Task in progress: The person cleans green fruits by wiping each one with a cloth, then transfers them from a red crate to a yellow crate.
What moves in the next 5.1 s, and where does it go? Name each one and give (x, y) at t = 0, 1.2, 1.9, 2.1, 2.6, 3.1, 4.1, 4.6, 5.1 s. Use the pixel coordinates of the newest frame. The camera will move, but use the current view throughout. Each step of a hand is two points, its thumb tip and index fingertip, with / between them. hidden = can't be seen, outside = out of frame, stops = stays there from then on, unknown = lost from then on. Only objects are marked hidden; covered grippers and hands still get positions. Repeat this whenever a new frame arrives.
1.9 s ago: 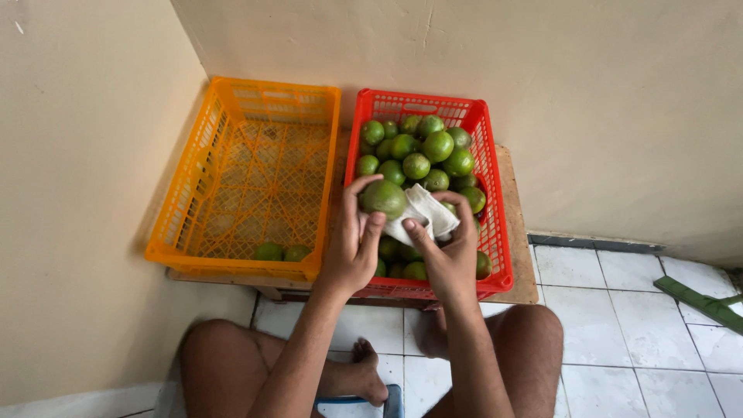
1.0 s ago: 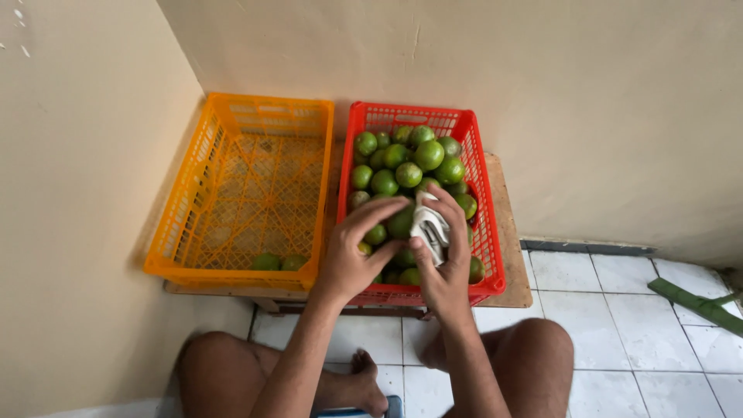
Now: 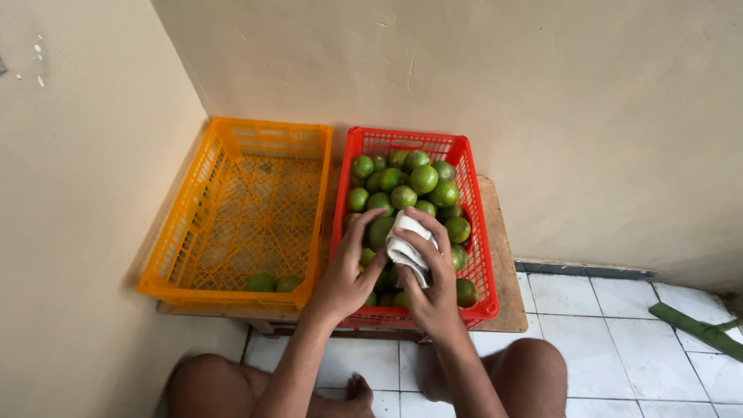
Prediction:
green citrus fruit: (382, 232) (394, 239) (399, 255) (397, 252) (396, 244) (398, 250) (381, 237) (387, 243) (390, 246)
white cloth: (409, 244) (419, 246) (422, 247) (419, 244) (424, 240) (424, 240) (414, 247) (407, 246) (407, 246)
left hand: (386, 249)/(386, 209) (400, 261)/(395, 223) (406, 276)/(404, 233) (406, 269)/(404, 228) (402, 266)/(388, 219) (406, 273)/(390, 239) (395, 258)/(373, 218) (398, 263)/(383, 229) (393, 266)/(395, 224)
right hand: (395, 258)/(391, 229) (406, 246)/(406, 216) (412, 244)/(404, 223) (398, 255)/(391, 239) (413, 249)/(404, 231) (417, 246)/(405, 228) (403, 243)/(399, 215) (391, 258)/(386, 227) (393, 255)/(388, 230)

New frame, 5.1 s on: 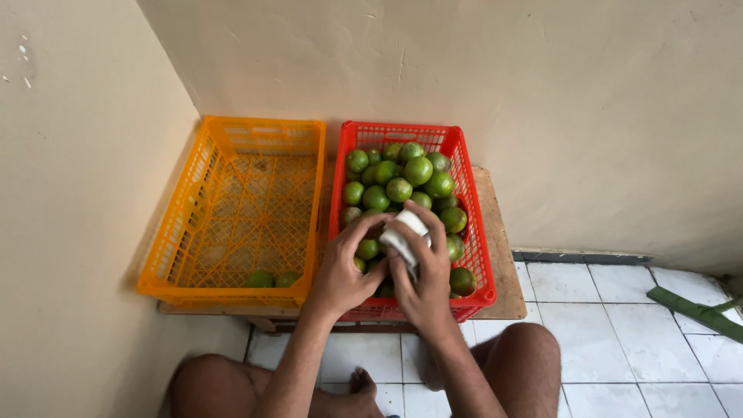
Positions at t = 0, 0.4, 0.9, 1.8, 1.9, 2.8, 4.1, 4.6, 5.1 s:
left hand: (392, 259)/(393, 217) (395, 255)/(383, 219) (397, 256)/(394, 214) (397, 258)/(383, 230) (394, 253)/(383, 228) (400, 256)/(378, 227) (398, 260)/(370, 247) (398, 259)/(370, 245) (398, 257)/(371, 236)
right hand: (392, 248)/(386, 223) (399, 238)/(393, 214) (408, 240)/(410, 203) (401, 245)/(391, 224) (393, 250)/(383, 228) (407, 238)/(397, 217) (395, 245)/(391, 222) (397, 243)/(392, 220) (396, 245)/(396, 219)

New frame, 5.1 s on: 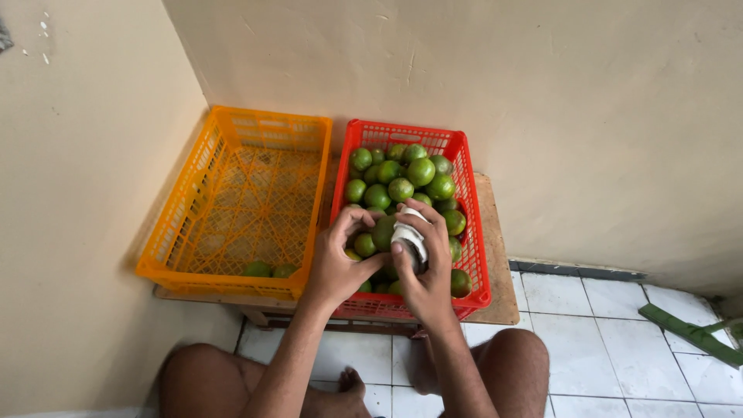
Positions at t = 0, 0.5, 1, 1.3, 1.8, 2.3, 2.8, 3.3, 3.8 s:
green citrus fruit: (387, 233) (389, 237) (401, 257) (399, 246) (391, 240) (389, 228) (387, 229) (391, 233) (396, 228)
left hand: (394, 255)/(370, 233) (394, 257)/(379, 230) (398, 273)/(395, 240) (401, 268)/(396, 230) (392, 256)/(392, 217) (394, 256)/(383, 220) (398, 248)/(387, 206) (399, 255)/(390, 218) (399, 248)/(387, 211)
right hand: (394, 242)/(395, 216) (389, 242)/(389, 221) (408, 240)/(398, 220) (410, 236)/(403, 215) (401, 245)/(388, 217) (393, 247)/(380, 229) (401, 247)/(396, 213) (399, 256)/(391, 219) (398, 243)/(414, 200)

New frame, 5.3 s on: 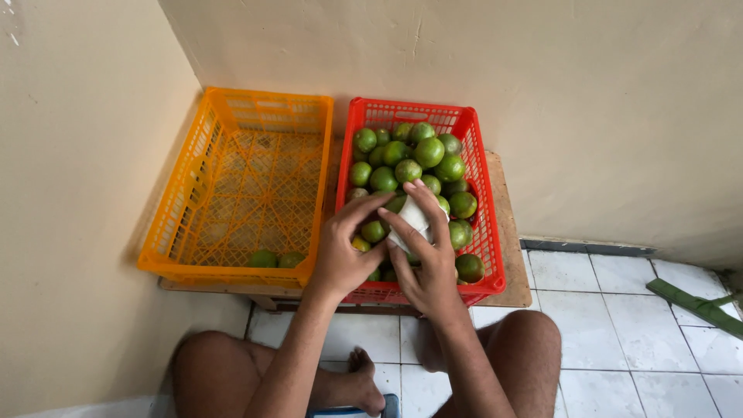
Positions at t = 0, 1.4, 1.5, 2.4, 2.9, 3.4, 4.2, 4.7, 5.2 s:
green citrus fruit: (397, 212) (399, 228) (400, 230) (397, 229) (398, 225) (398, 223) (396, 224) (385, 213) (405, 233)
white cloth: (413, 224) (415, 222) (418, 221) (424, 223) (429, 220) (418, 225) (419, 224) (414, 219) (425, 224)
left hand: (395, 238)/(394, 195) (389, 243)/(407, 214) (397, 242)/(406, 213) (406, 247)/(392, 213) (408, 245)/(398, 203) (413, 246)/(398, 200) (399, 243)/(390, 207) (400, 236)/(369, 202) (413, 252)/(403, 215)
right hand: (390, 234)/(378, 209) (405, 228)/(397, 196) (407, 228)/(399, 197) (407, 234)/(392, 213) (421, 224)/(404, 206) (423, 224)/(409, 189) (397, 239)/(389, 213) (413, 224)/(414, 179) (427, 223)/(408, 195)

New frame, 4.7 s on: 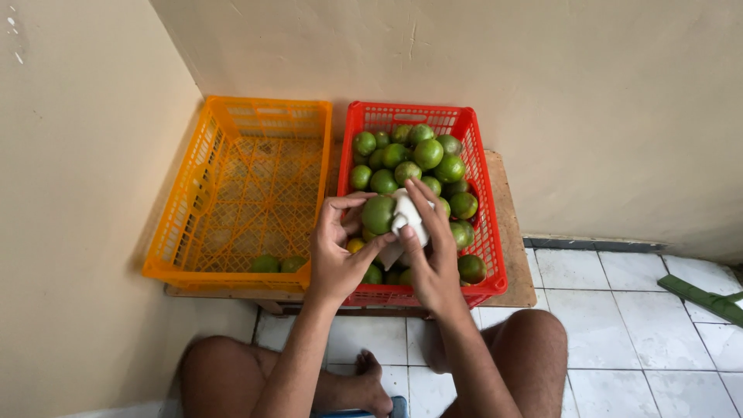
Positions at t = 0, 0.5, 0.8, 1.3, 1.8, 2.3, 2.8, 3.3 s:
green citrus fruit: (380, 215) (401, 234) (396, 234) (400, 234) (424, 260) (420, 269) (425, 270) (416, 271)
white cloth: (409, 219) (420, 225) (408, 226) (418, 228) (450, 247) (445, 260) (416, 232) (425, 240)
left hand: (396, 237)/(364, 204) (410, 253)/(399, 216) (390, 248)/(396, 219) (406, 252)/(398, 217) (417, 268)/(430, 249) (421, 289)/(420, 250) (417, 278)/(435, 270) (402, 279)/(410, 271)
right hand: (407, 225)/(407, 180) (422, 223)/(402, 196) (390, 239)/(381, 209) (424, 224)/(400, 200) (427, 257)/(415, 232) (424, 287)/(414, 246) (446, 243)/(419, 222) (426, 281)/(404, 253)

